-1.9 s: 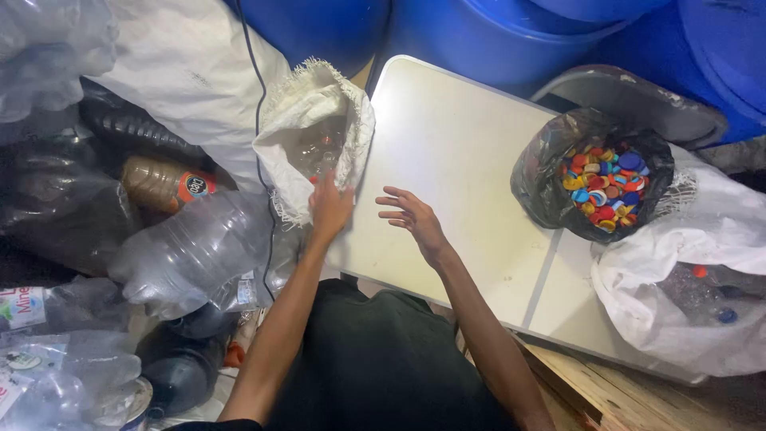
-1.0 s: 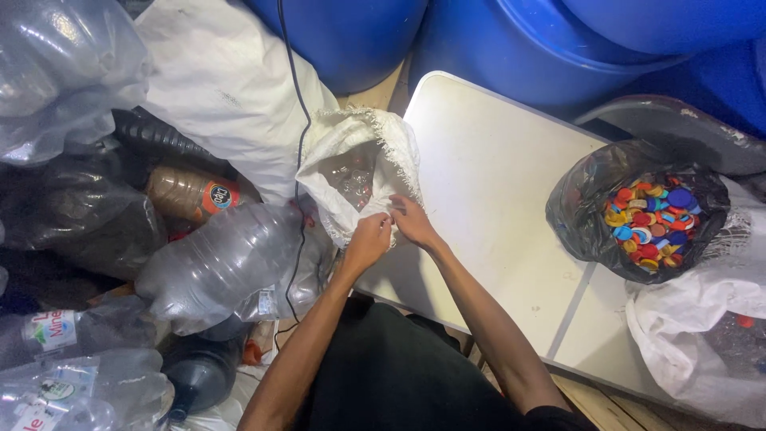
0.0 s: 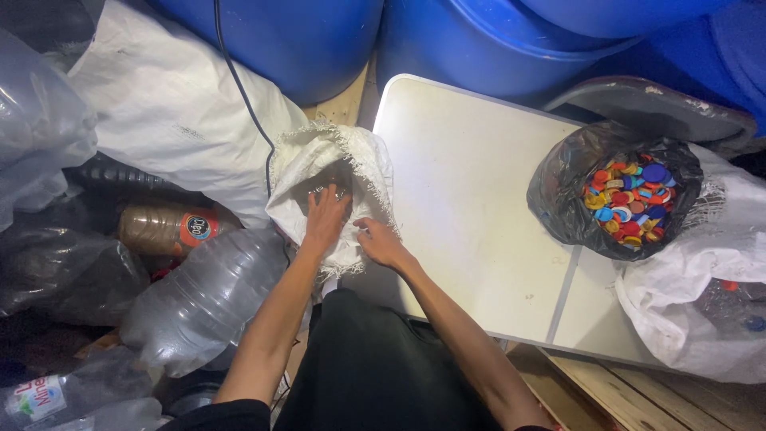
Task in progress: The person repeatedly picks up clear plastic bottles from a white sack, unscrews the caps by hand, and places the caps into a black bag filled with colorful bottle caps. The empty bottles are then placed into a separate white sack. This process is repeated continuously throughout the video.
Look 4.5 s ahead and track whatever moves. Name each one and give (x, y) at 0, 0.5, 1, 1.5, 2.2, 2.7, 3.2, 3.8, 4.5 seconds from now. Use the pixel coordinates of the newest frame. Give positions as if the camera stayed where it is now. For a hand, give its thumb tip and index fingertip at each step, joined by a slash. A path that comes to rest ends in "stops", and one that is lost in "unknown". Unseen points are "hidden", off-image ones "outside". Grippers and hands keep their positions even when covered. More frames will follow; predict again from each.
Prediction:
small clear plastic bottle: hidden hidden (334, 211) (331, 221) (430, 225) (504, 237) (521, 241) (561, 237) (602, 229)
left hand: (338, 213)/(347, 195) (340, 222)/(343, 205) (331, 224)/(342, 208) (331, 222)/(336, 201) (438, 253)/(426, 192) (510, 258)/(509, 217) (526, 262)/(525, 222) (563, 252)/(569, 217) (630, 255)/(619, 209)
right hand: (359, 234)/(356, 223) (360, 236)/(358, 226) (358, 236)/(359, 227) (345, 221)/(343, 206) (432, 225)/(434, 231) (515, 248)/(513, 239) (534, 257)/(533, 241) (649, 233)/(654, 230) (651, 228)/(661, 226)

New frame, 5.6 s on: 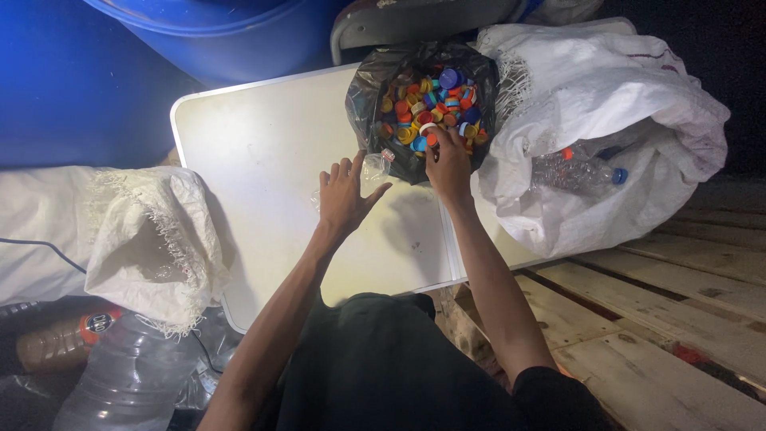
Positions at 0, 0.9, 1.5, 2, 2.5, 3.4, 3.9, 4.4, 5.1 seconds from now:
small clear plastic bottle: (353, 180) (349, 178) (347, 180) (347, 182) (346, 185) (315, 222) (305, 229) (302, 238) (307, 242)
orange cap with white rim: hidden hidden hidden hidden (407, 154) (365, 198) (361, 213) (358, 228) (356, 228)
light blue bottle cap: (419, 144) (432, 121) (440, 136) hidden hidden (412, 175) stops
left hand: (389, 188)/(358, 150) (386, 186)/(356, 149) (383, 188)/(355, 150) (383, 192)/(360, 151) (383, 195)/(359, 153) (356, 235)/(339, 185) (344, 239)/(335, 192) (347, 255)/(336, 210) (359, 272)/(338, 227)
right hand: (426, 148)/(428, 129) (428, 129)/(440, 118) (435, 145)/(437, 124) (420, 145)/(425, 141) (408, 152)/(408, 145) (368, 205)/(364, 193) (360, 217)/(360, 209) (371, 236)/(355, 223) (361, 237)/(352, 220)

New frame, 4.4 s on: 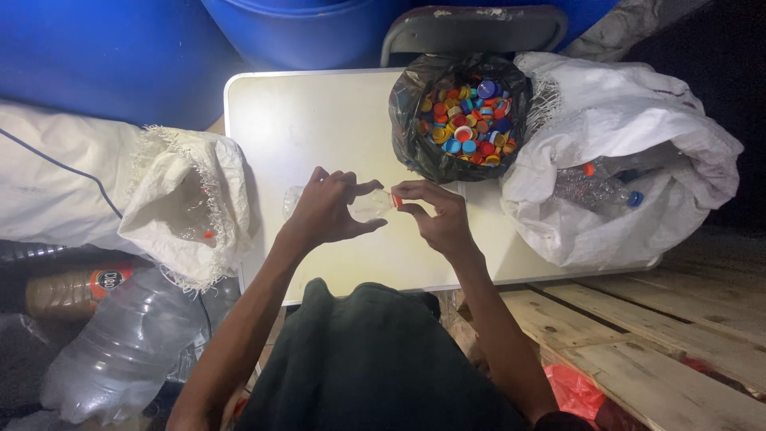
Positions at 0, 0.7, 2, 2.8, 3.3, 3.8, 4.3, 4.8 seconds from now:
small clear plastic bottle: (339, 204) (344, 207) (343, 225) (345, 222) (353, 234) (350, 218) stops
orange cap with white rim: (396, 199) (399, 195) (403, 214) (407, 214) (411, 218) (417, 205) (411, 211) (410, 212)
left hand: (379, 225)/(374, 182) (392, 240)/(372, 199) (392, 224)/(391, 210) (388, 221)/(392, 210) (399, 227)/(400, 213) (403, 217)/(407, 204) (404, 217)/(402, 207) (399, 220)/(397, 206)
right hand: (407, 209)/(395, 192) (402, 204)/(398, 186) (406, 221)/(402, 208) (407, 211)/(405, 210) (413, 214)/(416, 210) (416, 210)/(419, 204) (413, 214)/(416, 208) (413, 215)/(414, 208)

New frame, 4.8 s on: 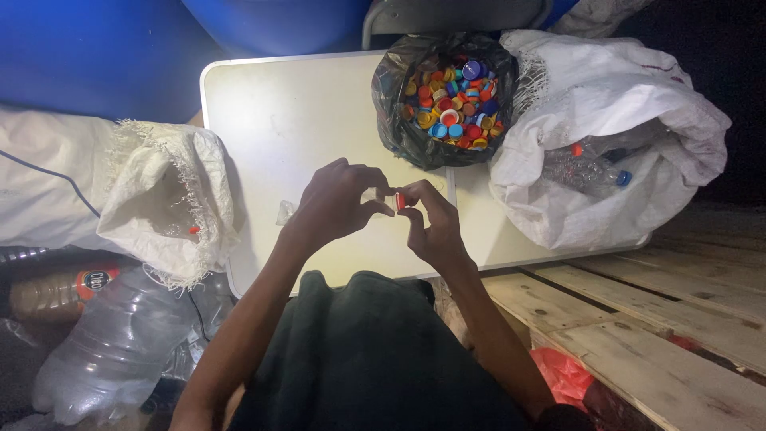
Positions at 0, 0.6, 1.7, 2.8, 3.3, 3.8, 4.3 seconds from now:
small clear plastic bottle: (335, 210) (338, 230) (351, 148) (342, 147) (344, 156) (349, 160) (351, 170)
orange cap with white rim: (400, 202) (392, 203) (424, 79) hidden hidden hidden hidden
orange cap with white rim: hidden hidden hidden (397, 128) (399, 137) (407, 143) (413, 152)
left hand: (389, 210)/(386, 196) (379, 212)/(372, 204) (388, 139)/(389, 125) (383, 138)/(384, 122) (391, 144)/(391, 126) (398, 150)/(397, 135) (404, 160)/(398, 148)
right hand: (404, 205)/(404, 198) (402, 209)/(389, 197) (422, 87)/(427, 73) (395, 136)/(398, 123) (398, 145)/(400, 126) (409, 153)/(407, 131) (418, 163)/(414, 142)

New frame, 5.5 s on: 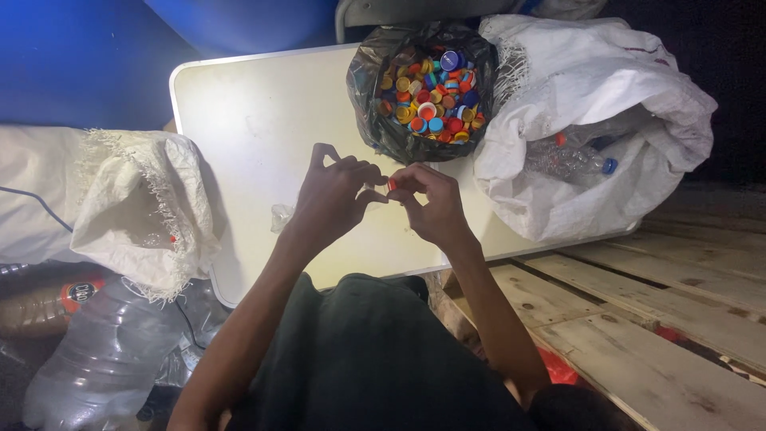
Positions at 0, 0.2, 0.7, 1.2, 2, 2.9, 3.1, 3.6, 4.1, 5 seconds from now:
small clear plastic bottle: (328, 205) (334, 221) (335, 217) (348, 165) (341, 157) (348, 185) (345, 185) (333, 200) (332, 197) (348, 210)
orange cap with white rim: (391, 186) (387, 189) (396, 123) hidden hidden hidden hidden hidden hidden hidden
orange cap with white rim: hidden hidden hidden hidden (388, 133) (393, 163) (396, 163) (396, 178) (395, 184) (395, 167)
left hand: (383, 192)/(381, 183) (375, 195)/(370, 185) (366, 184)/(363, 184) (382, 135)/(373, 130) (380, 148)/(375, 128) (387, 176)/(382, 163) (390, 176)/(384, 164) (386, 185)/(386, 178) (377, 188)/(387, 179) (395, 183)/(384, 170)
right hand: (392, 193)/(394, 183) (389, 197)/(387, 183) (388, 129)/(395, 117) (438, 86)/(443, 72) (388, 147)/(383, 126) (397, 174)/(390, 155) (398, 171)/(394, 158) (399, 182)/(396, 171) (397, 186)/(394, 179) (398, 168)/(396, 165)

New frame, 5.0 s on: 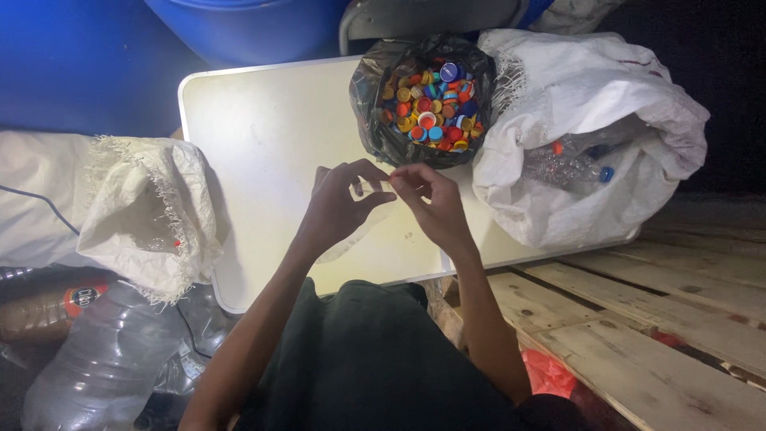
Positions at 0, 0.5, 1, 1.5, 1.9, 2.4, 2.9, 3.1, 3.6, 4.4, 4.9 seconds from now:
small clear plastic bottle: (346, 225) (340, 212) (341, 216) (339, 234) (347, 212) (360, 185) (362, 158) (366, 159) (362, 174) (353, 194) (352, 205)
orange cap with white rim: (393, 181) (390, 184) (388, 187) (385, 190) (432, 132) hidden hidden hidden hidden hidden hidden
plain orange bottle cap: hidden hidden hidden hidden hidden hidden hidden hidden (443, 93) (416, 147) (395, 157)
left hand: (393, 197)/(382, 184) (386, 198)/(382, 186) (385, 200)/(376, 192) (373, 199)/(369, 197) (377, 173)/(372, 171) (391, 149)/(380, 143) (394, 126)/(382, 124) (396, 125)/(387, 122) (391, 140)/(380, 135) (386, 158)/(376, 149) (385, 169)/(373, 163)
right hand: (395, 182)/(393, 178) (386, 184)/(392, 187) (387, 186)/(394, 191) (387, 196)/(382, 184) (425, 137)/(430, 122) (451, 82)/(456, 74) (443, 71)/(452, 69) (444, 78)/(452, 80) (454, 95)/(446, 94) (406, 154)/(405, 140) (400, 161)/(393, 149)

